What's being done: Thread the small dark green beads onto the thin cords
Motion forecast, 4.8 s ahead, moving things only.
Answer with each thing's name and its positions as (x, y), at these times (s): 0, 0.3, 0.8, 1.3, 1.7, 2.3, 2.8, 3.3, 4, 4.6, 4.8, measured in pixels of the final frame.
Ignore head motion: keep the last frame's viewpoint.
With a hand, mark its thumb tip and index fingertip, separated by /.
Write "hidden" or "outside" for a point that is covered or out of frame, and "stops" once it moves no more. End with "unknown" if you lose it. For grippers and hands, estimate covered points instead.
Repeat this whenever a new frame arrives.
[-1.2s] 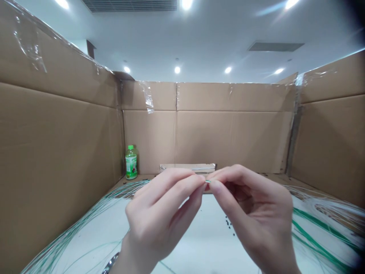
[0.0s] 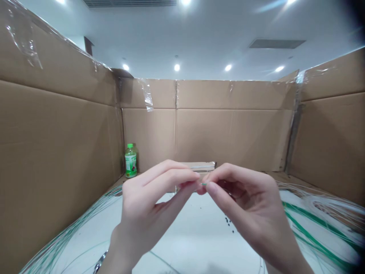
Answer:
pair of thin green and white cords: (165, 262) (166, 262) (166, 261) (166, 259) (166, 258) (168, 258) (168, 259) outside outside outside outside
small dark green bead: (196, 179) (197, 180) (200, 183) (201, 184) (202, 185) (202, 186) (201, 183) (197, 180) (197, 178) (202, 180) (199, 179)
left hand: (192, 183)/(201, 186) (194, 186)/(204, 189) (196, 184)/(198, 183) (201, 186)/(197, 181) (204, 185)/(195, 182) (197, 188)/(199, 188) (193, 184)/(197, 184) (194, 182)/(183, 178) (192, 180)/(171, 179) (197, 182)/(185, 187) (194, 183)/(181, 190)
right hand: (206, 186)/(208, 199) (206, 186)/(208, 199) (213, 189)/(212, 196) (211, 192)/(209, 200) (212, 194)/(211, 203) (210, 191)/(209, 200) (207, 188)/(211, 196) (204, 186)/(206, 190) (215, 185)/(208, 189) (215, 185)/(212, 195) (211, 186)/(211, 196)

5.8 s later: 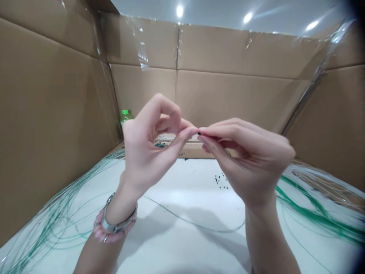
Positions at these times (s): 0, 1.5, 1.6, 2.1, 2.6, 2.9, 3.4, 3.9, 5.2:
pair of thin green and white cords: (205, 228) outside outside outside (235, 271) outside (230, 231) (228, 231) (224, 232)
small dark green bead: (199, 133) hidden hidden hidden hidden hidden (208, 201) (208, 204) hidden
small dark green bead: hidden hidden hidden hidden (211, 178) (199, 196) (198, 203) stops
left hand: (202, 131)/(185, 132) (216, 179)/(215, 179) (216, 182)/(215, 181) (222, 188)/(223, 191) (211, 179)/(211, 180) (200, 197)/(200, 198) (199, 206)/(198, 203) (200, 207)/(197, 203) (198, 205)/(197, 201)
right hand: (208, 138)/(201, 142) (233, 180)/(235, 181) (236, 179)/(238, 180) (234, 180)/(235, 181) (222, 171)/(224, 175) (205, 191)/(206, 193) (203, 204)/(203, 205) stops

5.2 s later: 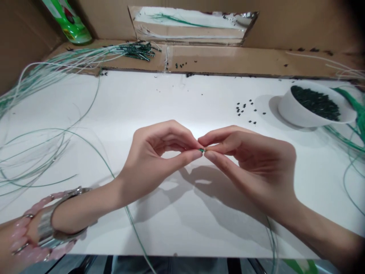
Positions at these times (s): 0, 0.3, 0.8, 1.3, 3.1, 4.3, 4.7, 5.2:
pair of thin green and white cords: (272, 240) (262, 237) (259, 236) (268, 235) outside (297, 253) (295, 254) (294, 252)
small dark green bead: (202, 150) (201, 152) (202, 153) (202, 152) hidden (248, 150) (252, 152) (251, 154)
left hand: (202, 154)/(200, 149) (202, 157)/(193, 153) (201, 158)/(189, 156) (198, 154)/(192, 152) (248, 113)/(245, 111) (222, 139)/(213, 138) (223, 144)/(213, 139) (221, 148)/(215, 144)
right hand: (209, 157)/(211, 162) (213, 156)/(213, 160) (211, 158)/(213, 164) (211, 155)/(208, 159) (262, 125)/(255, 127) (228, 143)/(231, 148) (229, 147)/(235, 152) (228, 151)/(232, 158)

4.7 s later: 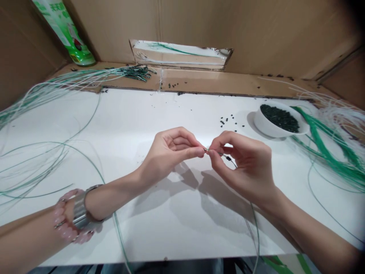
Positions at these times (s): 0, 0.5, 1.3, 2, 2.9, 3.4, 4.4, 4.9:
pair of thin green and white cords: (257, 236) (258, 236) (255, 239) (254, 235) (244, 236) (251, 239) (290, 262) (286, 260)
left hand: (206, 152)/(198, 148) (204, 155)/(199, 152) (202, 151)/(193, 146) (204, 149)/(202, 153) (204, 151)/(203, 154) (199, 148)/(202, 154) (219, 119)/(217, 123) (223, 120)/(220, 124)
right hand: (211, 155)/(214, 158) (211, 158)/(213, 163) (207, 153)/(206, 155) (208, 151)/(206, 151) (211, 154)/(210, 162) (206, 152)/(201, 154) (247, 117)/(243, 121) (246, 117)/(241, 120)

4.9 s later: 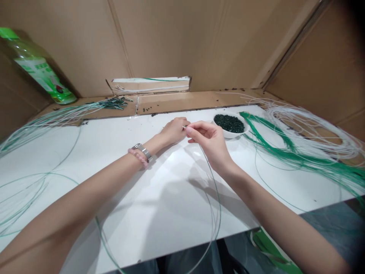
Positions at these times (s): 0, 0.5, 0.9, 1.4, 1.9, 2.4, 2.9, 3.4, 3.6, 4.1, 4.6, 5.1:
pair of thin green and white cords: (218, 228) (217, 231) (218, 227) (210, 220) (209, 220) (207, 219) (205, 220) (205, 220) (206, 219) (207, 221) (209, 222) (211, 239)
small dark green bead: hidden hidden (175, 137) (172, 149) (172, 151) (171, 150) hidden hidden hidden (170, 148) (179, 140) (187, 132)
left hand: (188, 131)/(187, 135) (192, 132)/(190, 136) (175, 136)/(177, 137) (173, 149)/(177, 151) (172, 151)/(177, 152) (172, 150)/(175, 152) (170, 147)/(172, 159) (173, 151)/(174, 158) (172, 149)/(171, 154) (170, 149)/(171, 151) (171, 150)/(171, 153) (188, 130)/(185, 135)
right hand: (186, 130)/(185, 133) (185, 132)/(186, 134) (184, 138)/(183, 140) (176, 152)/(177, 155) (177, 154)/(176, 156) (178, 153)/(175, 158) (174, 154)/(175, 159) (175, 154)/(175, 160) (176, 153)/(172, 157) (173, 151)/(172, 154) (171, 151)/(170, 153) (189, 133)/(189, 135)

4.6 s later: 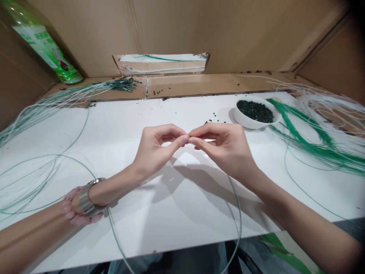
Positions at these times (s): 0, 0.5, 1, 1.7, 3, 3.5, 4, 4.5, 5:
pair of thin green and white cords: (241, 227) (240, 244) (225, 246) (246, 247) (247, 213) (246, 213) stops
small dark green bead: (200, 127) (210, 117) hidden hidden hidden hidden hidden hidden hidden
small dark green bead: hidden hidden (207, 124) (198, 120) (195, 136) stops
left hand: (190, 138)/(189, 142) (212, 115)/(208, 121) (210, 127)/(206, 125) (199, 121)/(197, 122) (195, 138)/(192, 130) (197, 140)/(191, 132) (197, 140)/(192, 132) (196, 140)/(190, 133) (197, 140)/(195, 134)
right hand: (190, 140)/(188, 142) (213, 118)/(212, 121) (233, 105)/(234, 105) (216, 118)/(214, 124) (204, 140)/(204, 146) (204, 139)/(203, 145) (203, 139)/(203, 147) (204, 141)/(203, 147) (204, 142)/(202, 150)

